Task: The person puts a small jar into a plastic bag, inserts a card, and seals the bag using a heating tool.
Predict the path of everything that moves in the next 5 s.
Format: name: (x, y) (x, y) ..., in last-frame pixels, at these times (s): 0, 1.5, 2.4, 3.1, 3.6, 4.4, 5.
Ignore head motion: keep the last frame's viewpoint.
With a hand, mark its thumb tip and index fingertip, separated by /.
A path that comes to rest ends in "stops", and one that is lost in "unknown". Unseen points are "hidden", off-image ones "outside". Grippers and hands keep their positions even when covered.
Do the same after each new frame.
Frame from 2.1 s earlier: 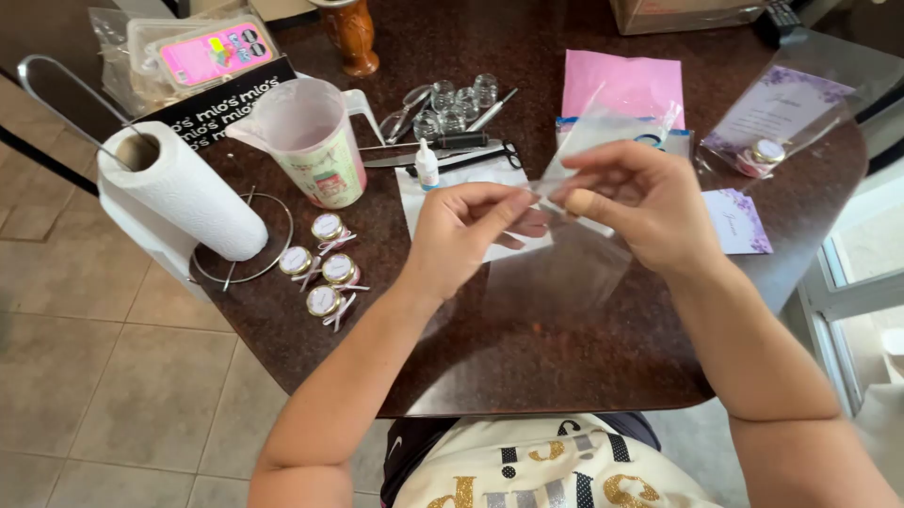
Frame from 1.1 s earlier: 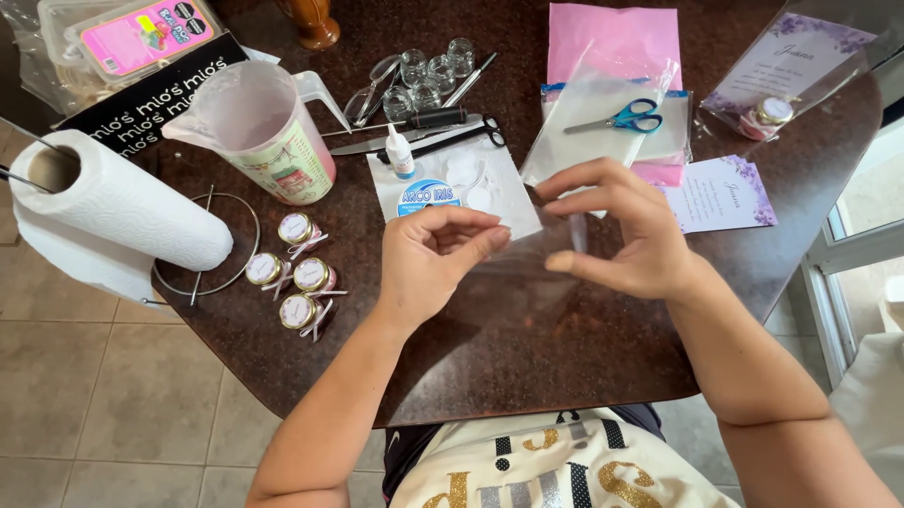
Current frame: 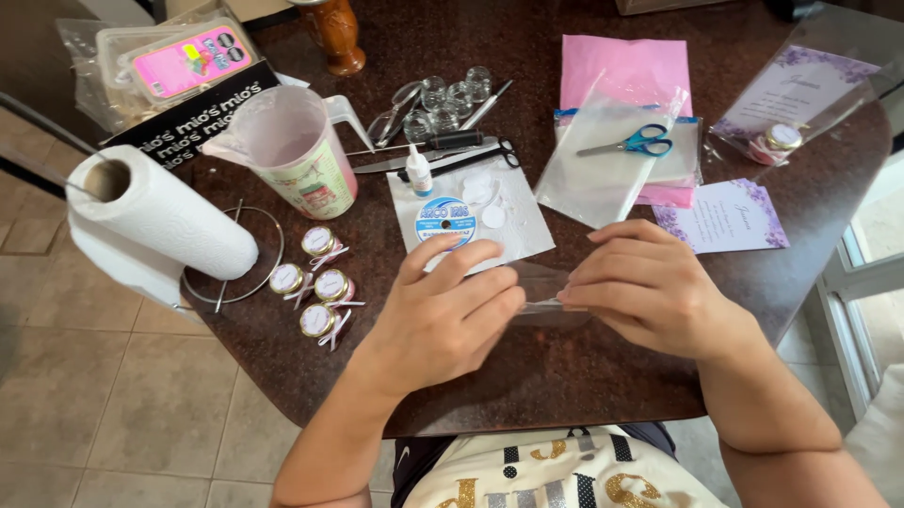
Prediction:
clear plastic bag: (544, 308) (554, 283) (515, 253) (559, 247) (507, 263) (483, 325) (346, 411)
blue-handled scissors: (633, 144) hidden (515, 235) (547, 250) (572, 243) (611, 105) (625, 135)
left hand: (516, 301)/(527, 293) (479, 256)/(510, 268) (506, 259)/(500, 230) (504, 270)/(482, 213) (474, 265)/(491, 248) (456, 283)/(461, 289) outside/(333, 482)

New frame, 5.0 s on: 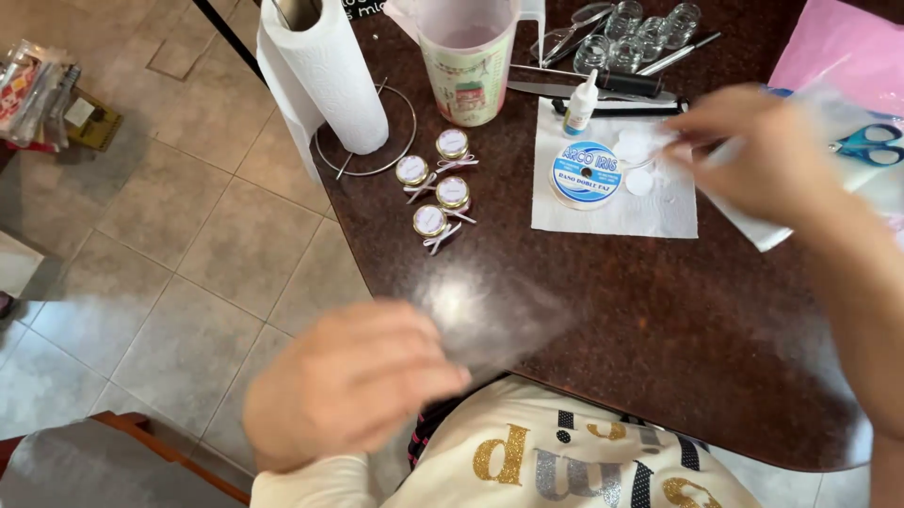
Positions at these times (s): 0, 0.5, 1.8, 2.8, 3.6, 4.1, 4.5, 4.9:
clear plastic bag: (494, 322) (488, 400) (676, 302) (739, 259) (753, 214) (749, 219) (715, 305) (695, 330)
small gold-lidded jar with ribbon: (453, 195) (457, 201) (840, 248) (826, 236) (832, 190) (806, 222) (778, 259) (746, 295)
left hand: (439, 399)/(461, 380) (446, 419)/(459, 420) (681, 297)/(675, 257) (705, 276)/(694, 264) (692, 244)/(666, 239) (704, 234)/(699, 235) (776, 265)/(762, 255) (782, 316)/(766, 314)
right hand: (666, 148)/(663, 125) (455, 191)/(452, 188) (859, 301)/(838, 209) (830, 290)/(844, 198) (859, 171)/(813, 173) (824, 199)/(793, 188) (806, 276)/(757, 245) (746, 302)/(725, 269)

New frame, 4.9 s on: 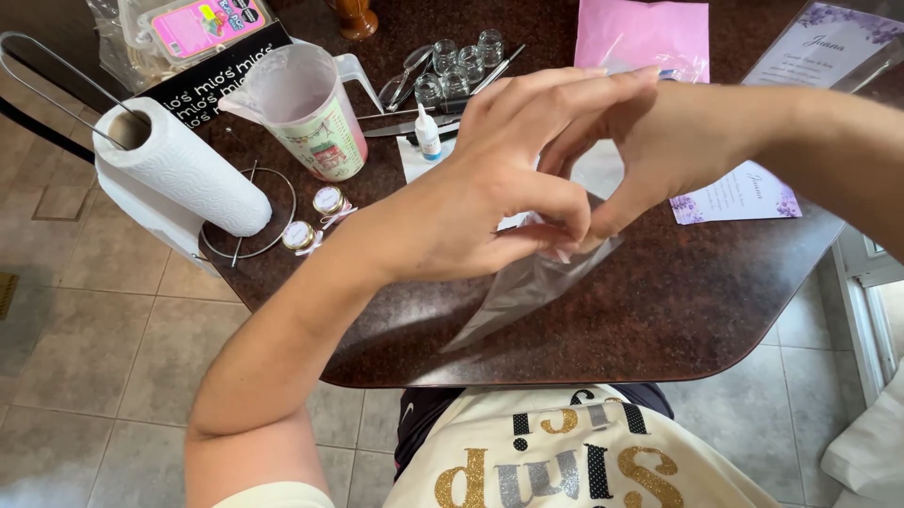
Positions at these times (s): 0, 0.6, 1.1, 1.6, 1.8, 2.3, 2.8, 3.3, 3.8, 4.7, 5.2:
clear plastic bag: (537, 282) (531, 271) (554, 248) (554, 252) (546, 247) (549, 244) (549, 244) (551, 247) (546, 240) (529, 248) (523, 226)
small gold-lidded jar with ribbon: (568, 240) (562, 247) (553, 230) (556, 217) (553, 215) (552, 210) (549, 207) (549, 216) (532, 215) (508, 233) (512, 221)
left hand: (584, 246)/(569, 249) (556, 206)/(538, 161) (553, 253)/(537, 178) (540, 238)/(529, 182) (541, 251)/(526, 170) (540, 234)/(516, 171) (543, 242)/(514, 181) (547, 244)/(530, 174) (534, 235)/(530, 206) (502, 206)/(508, 219) (503, 226)/(489, 187)
right hand: (569, 245)/(548, 225) (589, 272)/(546, 237) (577, 254)/(532, 212) (577, 242)/(544, 201) (575, 239)/(543, 199) (575, 236)/(540, 196) (575, 224)/(539, 181) (579, 233)/(535, 197) (584, 165)/(552, 181) (526, 259)/(512, 207) (511, 245)/(512, 200)

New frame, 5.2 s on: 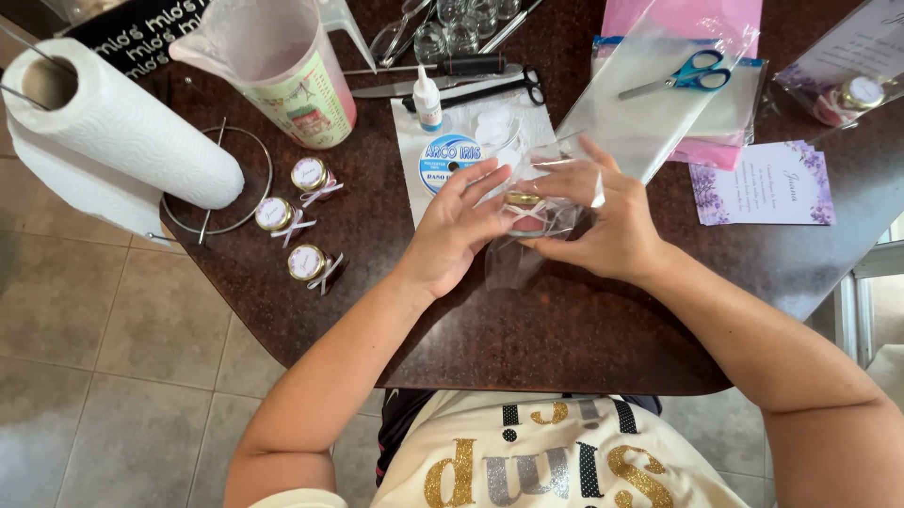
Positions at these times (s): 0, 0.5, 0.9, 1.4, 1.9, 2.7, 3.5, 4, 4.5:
clear plastic bag: (537, 219) (542, 208) (515, 235) (537, 212) (547, 220) (542, 209) stops
small gold-lidded jar with ribbon: (524, 212) (528, 212) (515, 247) (521, 215) (541, 233) (532, 235) (527, 224) (525, 219) (530, 230)
left hand: (513, 218)/(499, 167) (511, 208)/(517, 181) (514, 198)/(510, 191) (531, 222)/(527, 211) (533, 210)/(541, 228) (494, 194)/(531, 212) (538, 235)/(533, 213) (532, 235)/(527, 207) (504, 196)/(540, 201)
right hand: (522, 240)/(528, 190) (523, 231)/(531, 189) (509, 269)/(517, 228) (535, 248)/(540, 196) (560, 178)/(566, 191) (540, 223)/(556, 201) (562, 176)/(561, 194) (561, 184)/(569, 211) (561, 169)/(561, 197)

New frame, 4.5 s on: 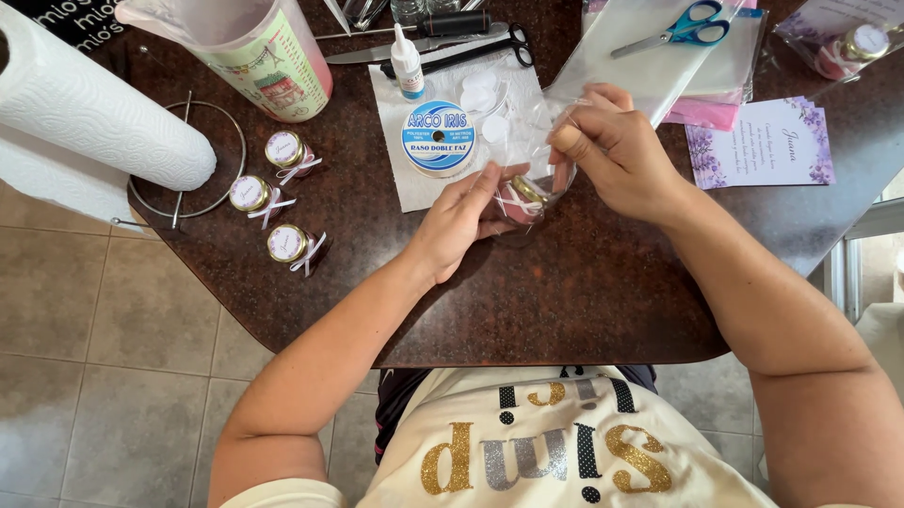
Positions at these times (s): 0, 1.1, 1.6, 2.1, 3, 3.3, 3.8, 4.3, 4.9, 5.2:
clear plastic bag: (537, 172) (526, 183) (540, 180) (546, 191) (535, 202) (534, 203) (551, 189) (565, 173) (579, 186) (571, 195)
small gold-lidded jar with ribbon: (521, 200) (511, 210) (529, 216) (533, 218) (543, 219) (544, 216) (553, 206) (549, 213) (556, 222) (561, 225)
left hand: (493, 164)/(531, 169) (506, 167)/(517, 179) (511, 183)/(534, 185) (479, 235)/(497, 224) (518, 240)/(531, 198) (520, 243)/(531, 208) (522, 245)/(535, 188) (522, 258)/(520, 190) (526, 253)/(541, 204) (533, 263)/(544, 185)
right hand: (552, 133)/(553, 164) (540, 163)/(560, 201) (557, 148)/(549, 174) (552, 240)/(555, 206) (554, 223)/(558, 235) (546, 244)/(573, 242) (582, 205)/(565, 197) (692, 90)/(714, 77) (714, 99)/(676, 58) (575, 224)/(567, 198)

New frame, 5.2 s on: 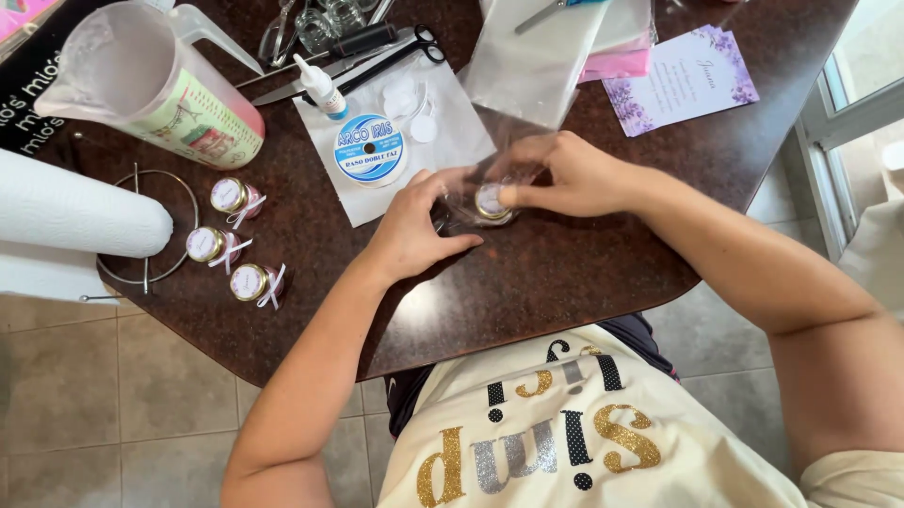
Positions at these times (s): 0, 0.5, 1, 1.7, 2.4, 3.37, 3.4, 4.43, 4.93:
clear plastic bag: (494, 172) (505, 185) (514, 202) (506, 232) (498, 240) (507, 235) (508, 230) (496, 206) (496, 206)
small gold-lidded jar with ribbon: (493, 203) (499, 231) (506, 245) (521, 268) (534, 266) (520, 256) (518, 254) (497, 232) (497, 232)
white card with purple flowers: (679, 80) (679, 80) (679, 80) (679, 80) (679, 80) (679, 80) (679, 80) (672, 85) (739, 174)
left hand: (481, 245)/(472, 170) (490, 255)/(489, 181) (449, 226)/(481, 171) (485, 264)/(506, 203) (510, 268)/(513, 241) (458, 243)/(481, 235) (451, 235)/(476, 228) (404, 238)/(418, 220) (353, 193)/(360, 185)
right hand: (499, 198)/(488, 176) (504, 189)/(496, 204) (503, 237)/(485, 235) (503, 249)/(496, 242) (529, 290)/(527, 236) (544, 211)/(545, 210) (544, 207)/(545, 205) (724, 81)/(760, 61) (839, 271)/(871, 274)

